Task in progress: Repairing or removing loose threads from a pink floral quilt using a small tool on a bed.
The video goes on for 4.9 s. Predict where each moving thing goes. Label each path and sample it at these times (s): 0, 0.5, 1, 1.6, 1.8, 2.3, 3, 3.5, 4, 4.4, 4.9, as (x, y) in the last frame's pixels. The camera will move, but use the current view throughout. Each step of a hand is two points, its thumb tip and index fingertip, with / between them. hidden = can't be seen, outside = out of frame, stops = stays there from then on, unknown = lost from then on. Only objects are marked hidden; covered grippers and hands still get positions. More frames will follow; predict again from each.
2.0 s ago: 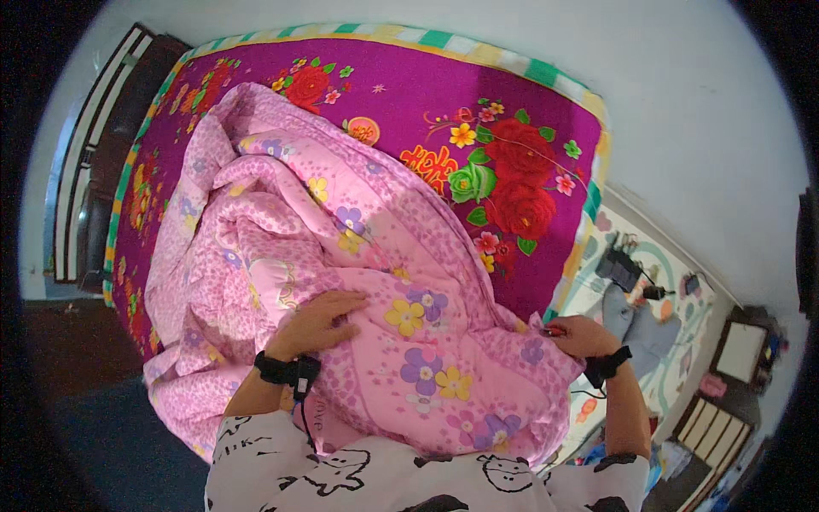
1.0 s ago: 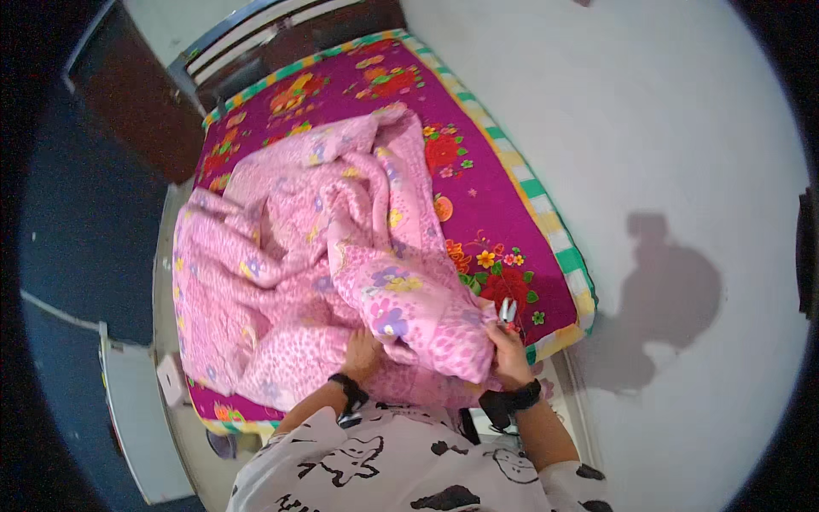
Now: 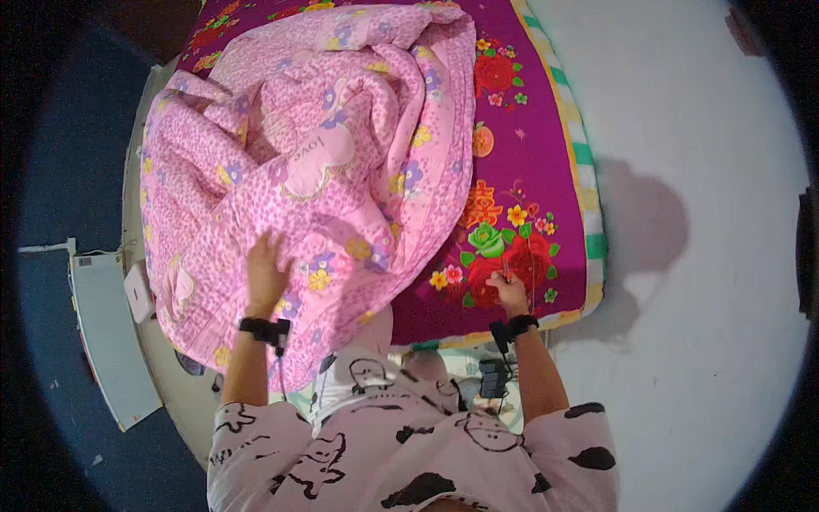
pink floral quilt: (307, 179) (289, 152) (296, 162) (268, 156) (264, 161) (248, 180) (289, 204) (294, 234) (391, 142) (431, 121) (350, 183)
red-handled thread snips: (507, 274) (486, 206) (458, 100) (406, 69) hidden hidden hidden hidden (712, 443) (691, 339) (627, 216)
left hand: (280, 259)/(272, 234) (316, 201)/(299, 171) (268, 332)/(260, 323) (267, 356)/(255, 351) (262, 342)/(261, 341) (249, 292)/(223, 279) (308, 180)/(304, 171) (274, 188)/(272, 188) (235, 16)/(235, 21) (398, 3)/outside (266, 332)/(230, 305)
right hand: (490, 276)/(490, 277) (473, 204)/(480, 205) (450, 95)/(449, 104) (390, 63)/(395, 62) (397, 52)/(400, 52) (635, 123)/(620, 120) (729, 301)/(730, 282) (720, 366)/(726, 346) (695, 421)/(703, 407) (686, 349)/(689, 327) (620, 199)/(624, 183)

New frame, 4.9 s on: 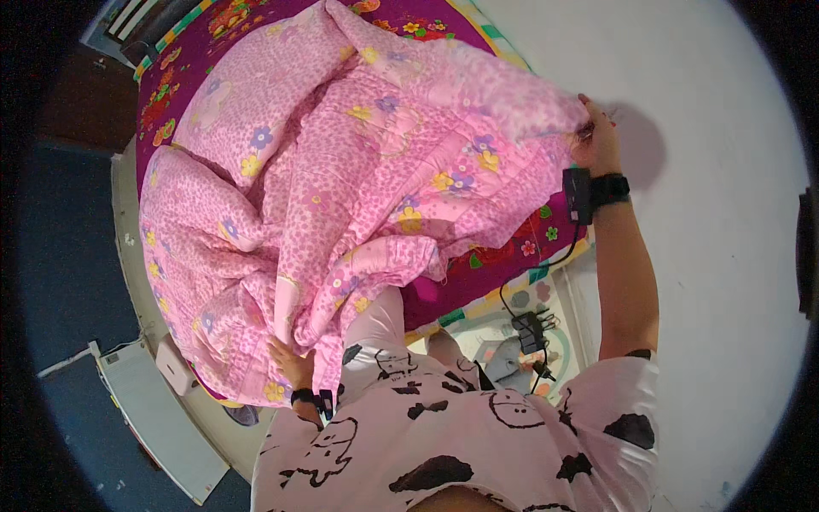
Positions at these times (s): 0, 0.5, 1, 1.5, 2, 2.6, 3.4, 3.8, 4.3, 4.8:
pink floral quilt: (346, 179) (358, 170) (337, 176) (320, 192) (315, 207) (306, 185) (291, 201) (309, 211) (318, 223) (315, 229)
red-handled thread snips: (591, 128) (628, 136) (586, 185) (441, 240) (501, 193) (576, 133) (543, 179) (523, 223) (383, 278) (357, 299)
left hand: (311, 344)/(270, 331) (145, 237)/(130, 230) (276, 261)/(268, 250) (322, 262)/(330, 265) (326, 290)/(331, 285) (317, 229)/(328, 208) (237, 337)/(238, 341) (305, 325)/(320, 314) (339, 296)/(347, 287) (343, 301)/(349, 295)
right hand: (579, 115)/(578, 101) (607, 117)/(602, 109) (575, 176)/(570, 179) (439, 242)/(443, 230) (516, 224)/(516, 213) (563, 139)/(563, 136) (537, 184)/(534, 175) (517, 223)/(524, 216) (385, 288)/(385, 277) (361, 304)/(364, 297)

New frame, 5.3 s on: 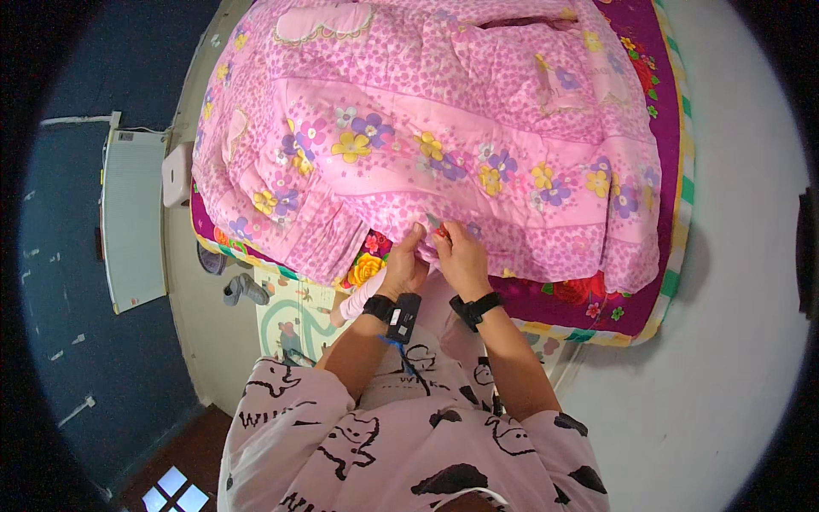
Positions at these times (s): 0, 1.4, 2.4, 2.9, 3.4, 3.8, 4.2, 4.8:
pink floral quilt: (429, 134) (458, 134) (468, 146) (468, 158) stops
red-handled thread snips: (438, 228) (467, 295) (572, 317) (493, 244) (489, 247) (487, 244) stops
left hand: (415, 225)/(423, 224) (420, 267)/(422, 261) (335, 231)/(332, 219) (473, 237)/(479, 207) stops
right hand: (438, 235)/(446, 227) (459, 300)/(474, 284) (563, 324)/(568, 317) (491, 249)/(496, 251) (487, 252)/(492, 254) (483, 250)/(488, 249) (483, 243)/(486, 242) (482, 243)/(485, 239)

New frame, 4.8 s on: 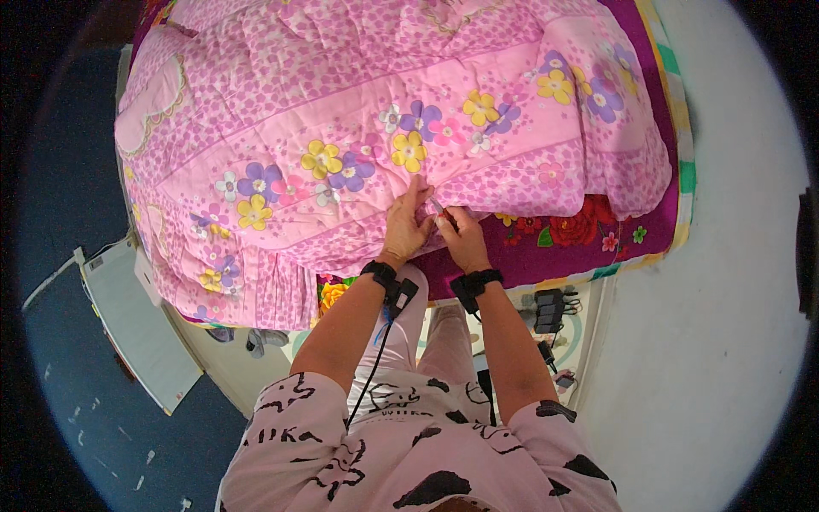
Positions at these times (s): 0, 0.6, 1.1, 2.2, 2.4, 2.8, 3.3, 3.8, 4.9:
pink floral quilt: (390, 128) (390, 128) (391, 129) (358, 123) (333, 65) stops
red-handled thread snips: (442, 211) (440, 212) (430, 201) (467, 281) (480, 285) (533, 308) (497, 333) (433, 321) (327, 380)
thin white thread: hidden hidden hidden (420, 265) (303, 311) (241, 379) hidden hidden hidden
left hand: (431, 220)/(414, 174) (431, 221)/(413, 176) (432, 221)/(438, 203) (343, 274)/(343, 269) (295, 311)/(299, 309) (236, 384)/(244, 374) (243, 483)/(239, 473) (231, 455)/(231, 446) (193, 368)/(193, 364)
right hand: (440, 220)/(443, 211) (439, 221)/(441, 209) (419, 208)/(419, 201) (461, 286)/(466, 272) (471, 290)/(477, 277) (529, 316)/(533, 305) (494, 343)/(501, 338) (433, 330)/(440, 324) (324, 379)/(329, 380)

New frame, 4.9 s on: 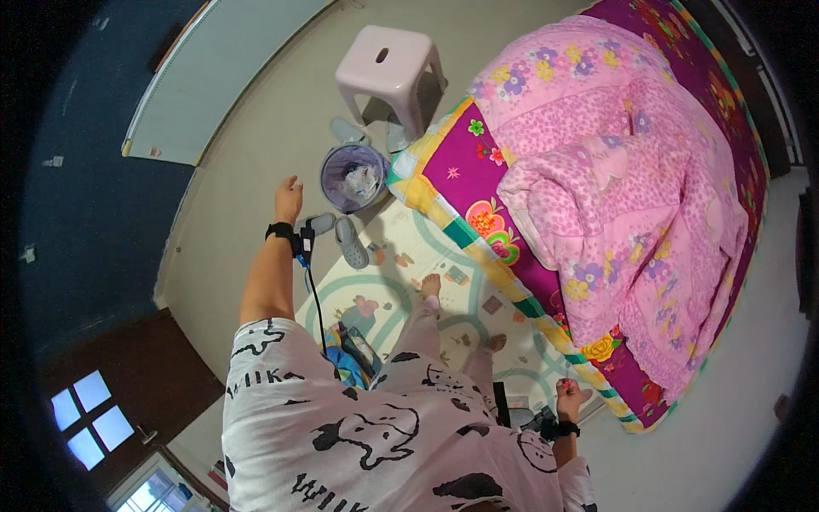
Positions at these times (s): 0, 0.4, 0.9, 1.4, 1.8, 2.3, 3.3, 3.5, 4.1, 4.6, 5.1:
pink floral quilt: (627, 192) (627, 192) (627, 192) (627, 192) (607, 218) (624, 251) (623, 196) stops
red-handled thread snips: (566, 385) (578, 415) (589, 444) (616, 443) (657, 393) (690, 412) (635, 429) (646, 430) (683, 432) (693, 431) (646, 340)
long white thread: hidden hidden (643, 402) (643, 402) (643, 402) (643, 402) (655, 405) (670, 418) (687, 425) (654, 450) (569, 385)
left hand: (298, 181)/(294, 176) (385, 226)/(384, 227) (547, 316)/(542, 309) (594, 335)/(587, 333) (607, 317)/(607, 323) (626, 287)/(623, 288) (648, 402)/(654, 396) (636, 428)/(636, 428) (634, 402)/(647, 385) (613, 447)/(614, 443) (483, 389)/(482, 387)
right hand: (559, 382)/(560, 385) (554, 392)/(558, 390) (589, 443)/(587, 443) (615, 439)/(609, 444) (659, 389)/(651, 386) (690, 406)/(692, 400) (637, 427)/(635, 425) (652, 443)/(651, 444) (680, 430)/(677, 430) (682, 428)/(674, 428) (634, 342)/(626, 346)

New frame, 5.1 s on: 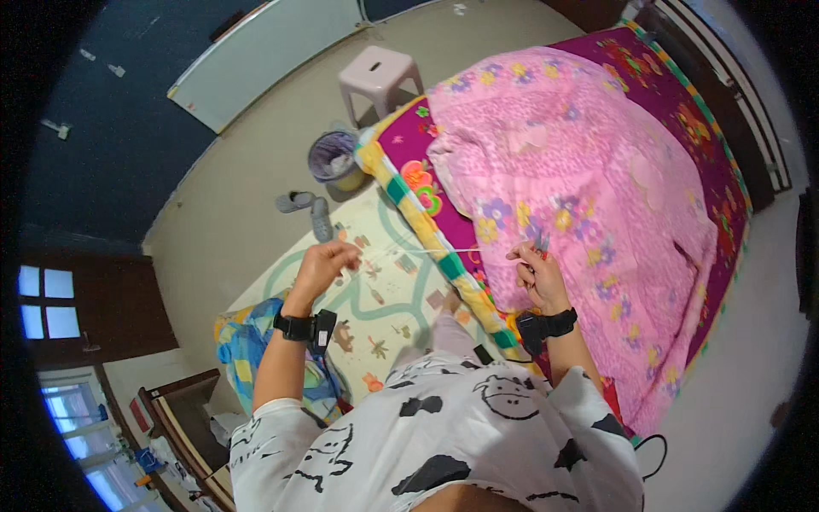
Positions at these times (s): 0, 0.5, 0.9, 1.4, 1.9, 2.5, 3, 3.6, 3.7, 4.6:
pink floral quilt: (582, 205) (582, 205) (582, 205) (582, 205) (582, 205) (582, 205) (582, 205) (561, 273) (563, 276) (569, 277)
red-handled thread snips: (541, 246) (516, 187) (498, 187) (532, 301) (550, 396) (555, 463) (591, 422) (606, 364) stops
long white thread: (433, 251) (289, 145) hidden hidden hidden hidden hidden hidden hidden hidden
left hand: (354, 246)/(357, 253) (289, 136)/(290, 142) (294, 126)/(293, 128) (316, 142)/(315, 141) (426, 239)/(426, 239) (526, 318)/(521, 318) (572, 344)/(563, 345) (585, 342)/(584, 347) (587, 345)/(586, 349) (597, 349)/(595, 351)
right hand: (526, 246)/(518, 251) (502, 186)/(496, 191) (484, 186)/(479, 195) (483, 220)/(479, 226) (542, 387)/(536, 384) (557, 453)/(552, 451) (592, 421)/(587, 417) (605, 370)/(603, 369) stops

